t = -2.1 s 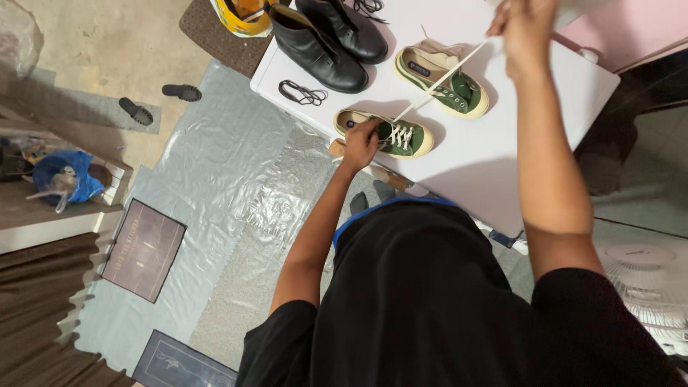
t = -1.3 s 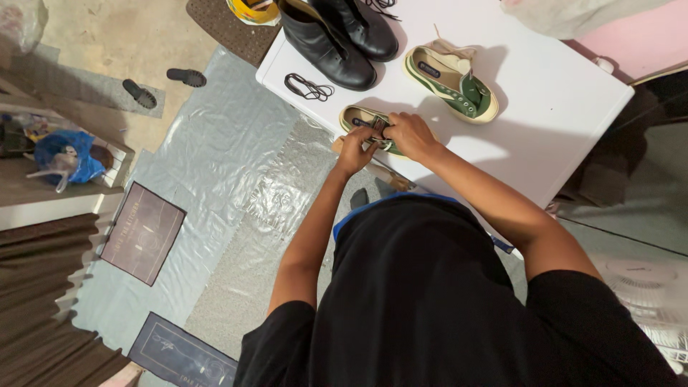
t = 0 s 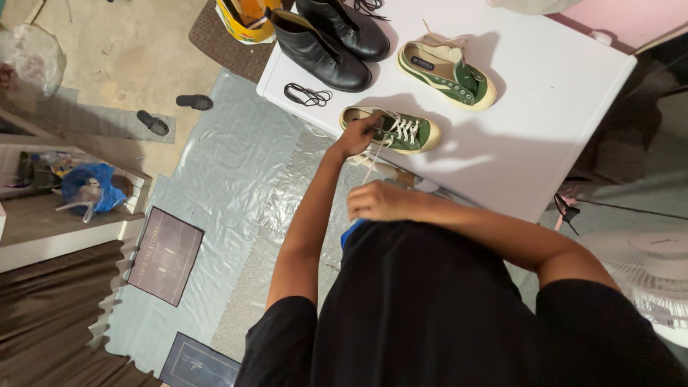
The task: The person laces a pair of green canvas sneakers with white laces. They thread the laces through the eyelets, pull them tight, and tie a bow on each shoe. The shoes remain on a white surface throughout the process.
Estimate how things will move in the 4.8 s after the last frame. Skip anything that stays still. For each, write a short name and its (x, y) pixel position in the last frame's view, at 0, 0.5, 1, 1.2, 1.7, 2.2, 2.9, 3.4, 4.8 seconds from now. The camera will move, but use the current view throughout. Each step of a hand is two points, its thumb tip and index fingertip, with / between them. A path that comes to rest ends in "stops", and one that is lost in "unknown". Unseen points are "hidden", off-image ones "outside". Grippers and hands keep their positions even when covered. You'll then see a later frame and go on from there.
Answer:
green canvas sneaker: (391, 131) (392, 128) (393, 127) (394, 127) (398, 132) (390, 135) (392, 133) (391, 133) (415, 138)
white shoelace: (396, 132) (399, 130) (401, 128) (409, 128) (419, 133) (392, 134) (393, 127) (393, 125) (435, 129)
left hand: (370, 133)/(383, 112) (369, 133)/(382, 111) (378, 124)/(380, 114) (380, 118)/(382, 105) (388, 115)/(391, 113) (389, 112)/(386, 113) (390, 113)/(389, 113) (391, 119)/(391, 114) (397, 150)/(399, 139)
right hand: (357, 212)/(360, 209) (393, 155)/(386, 149) (401, 162)/(404, 158) (463, 129)/(454, 141) (523, 83)/(507, 95) (398, 125)/(403, 127) (394, 125)/(398, 126) (394, 122)/(401, 113) (541, 0)/(539, 8)

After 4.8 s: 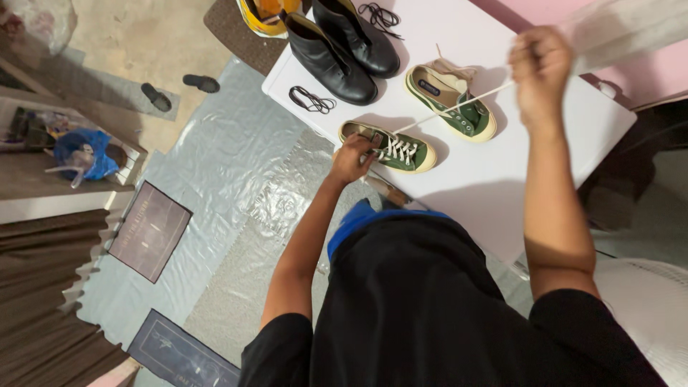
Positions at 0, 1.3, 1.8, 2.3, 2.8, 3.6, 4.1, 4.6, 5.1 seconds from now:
green canvas sneaker: (389, 148) (368, 141) (376, 140) (378, 141) (373, 144) (380, 147) (378, 143) stops
white shoelace: (402, 143) (334, 141) (342, 133) (354, 139) (351, 139) (358, 140) (353, 126) (357, 127) (351, 119)
left hand: (371, 156)/(376, 147) (364, 154)/(358, 154) (361, 155)/(359, 157) (300, 200)/(299, 203) (300, 194)/(299, 191) (378, 127)/(380, 124) (380, 126)/(381, 122) (389, 121)/(382, 123) (383, 53)/(382, 58)
right hand: (512, 41)/(510, 48) (381, 149)/(372, 148) (377, 165)/(370, 159) (379, 164)/(380, 161) (446, 112)/(435, 128) (387, 137)/(388, 133) (382, 129)/(389, 120) (381, 127)/(388, 117) (392, 152)/(398, 132)

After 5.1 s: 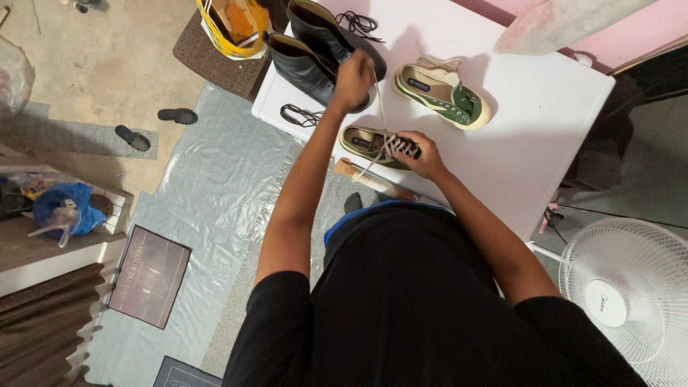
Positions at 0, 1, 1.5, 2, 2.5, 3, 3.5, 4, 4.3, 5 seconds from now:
green canvas sneaker: (385, 147) (386, 151) (388, 148) (417, 122) (388, 123) (380, 129) (371, 124) (365, 116) (357, 102) (378, 120)
white shoelace: (388, 142) (420, 130) stops
left hand: (370, 60)/(369, 65) (376, 153)/(365, 132) (379, 142)/(373, 140) (372, 97)/(368, 83) (326, 129)/(353, 106) (324, 124)/(348, 101) (319, 110)/(336, 90) (313, 106)/(321, 88) (357, 115)/(310, 98) (336, 87)/(389, 91)
right hand: (396, 156)/(399, 135) (408, 178)/(419, 137) (412, 174)/(424, 134) (450, 162)/(468, 105) (439, 165)/(451, 104) (402, 98)/(380, 92) (391, 94)/(379, 94) (393, 78)/(381, 80) (406, 70)/(389, 75) (382, 78)/(370, 77)

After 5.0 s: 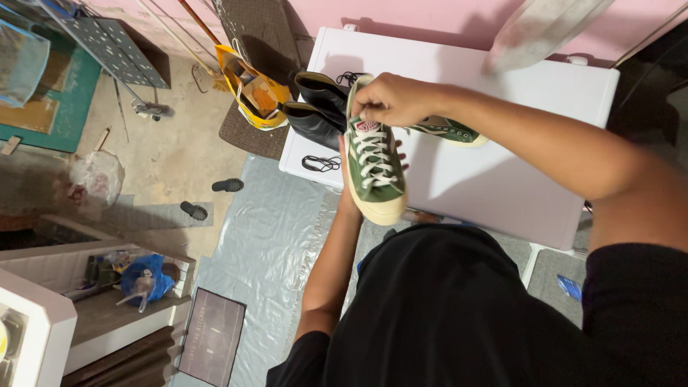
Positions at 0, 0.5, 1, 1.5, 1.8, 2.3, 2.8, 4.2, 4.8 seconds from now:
green canvas sneaker: (373, 154) (389, 156) (481, 158) (580, 141) outside outside (653, 198) (464, 185) (480, 201)
green canvas sneaker: (447, 129) (447, 129) (447, 129) (447, 129) (447, 129) (447, 129) (447, 129) (447, 129) (471, 133)
left hand: (337, 136)/(382, 129) (355, 158)/(393, 154) (405, 192)/(400, 161) (439, 184)/(427, 159) (440, 179)/(429, 155) (359, 174)/(381, 139) (354, 156)/(373, 132) (421, 199)/(406, 192) (412, 178)/(392, 176)
right hand: (365, 119)/(357, 120) (391, 122)/(385, 120) (429, 138)/(423, 139) (493, 154)/(475, 108) (505, 169)/(487, 124) (502, 174)/(512, 124) (480, 183)/(486, 137) (449, 202)/(451, 172) (470, 158)/(479, 114)

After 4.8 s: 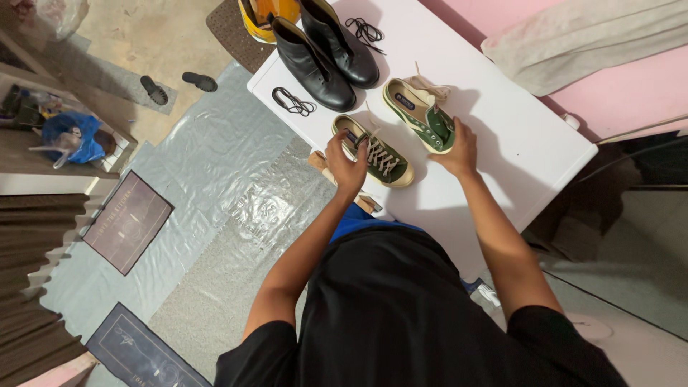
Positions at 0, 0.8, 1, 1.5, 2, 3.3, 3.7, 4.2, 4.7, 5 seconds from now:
green canvas sneaker: (420, 116) (372, 121) (380, 135) (378, 142) (374, 155) (355, 110) (362, 114) (433, 105) (365, 145) (335, 172)
left hand: (363, 146)/(345, 133) (345, 113)/(397, 119) (353, 118)/(402, 131) (359, 123)/(393, 134) (352, 132)/(414, 145) (336, 111)/(342, 100) (345, 118)/(351, 108) (368, 124)/(368, 109) (331, 145)/(363, 126) (295, 175)/(321, 150)
right hand: (429, 156)/(456, 118) (421, 148)/(429, 112) (410, 139)/(410, 119) (384, 127)/(383, 112) (412, 100)/(400, 76) (405, 161)/(395, 134) (400, 168)/(396, 139) (448, 159)/(470, 123) (415, 182)/(416, 150) (436, 117)/(437, 109)

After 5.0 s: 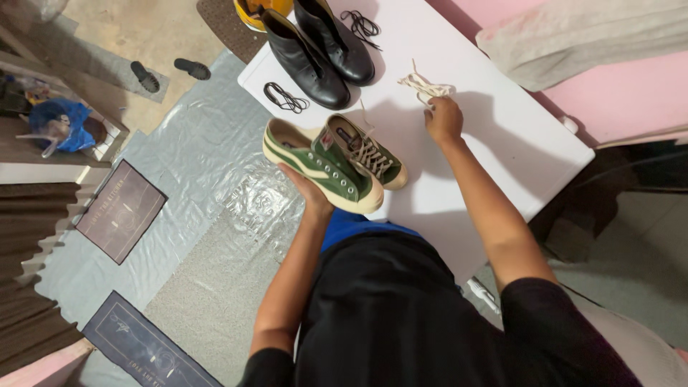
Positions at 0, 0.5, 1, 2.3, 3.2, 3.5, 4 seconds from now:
green canvas sneaker: (323, 166) (325, 168) (332, 160) (351, 147) (360, 143) stops
white shoelace: (425, 87) (422, 80) (446, 99) (361, 149) (363, 138) (364, 129) (361, 122)
left hand: (281, 167)/(308, 142) (284, 165)/(317, 143) (285, 146)/(335, 129) (301, 121)/(374, 111) (324, 110)/(367, 117) stops
right hand: (427, 113)/(429, 106) (451, 82)/(446, 77) (581, 78)/(589, 76) (389, 182)/(386, 173) (393, 186)/(392, 182) (390, 187)/(389, 181) (392, 186)/(390, 173)

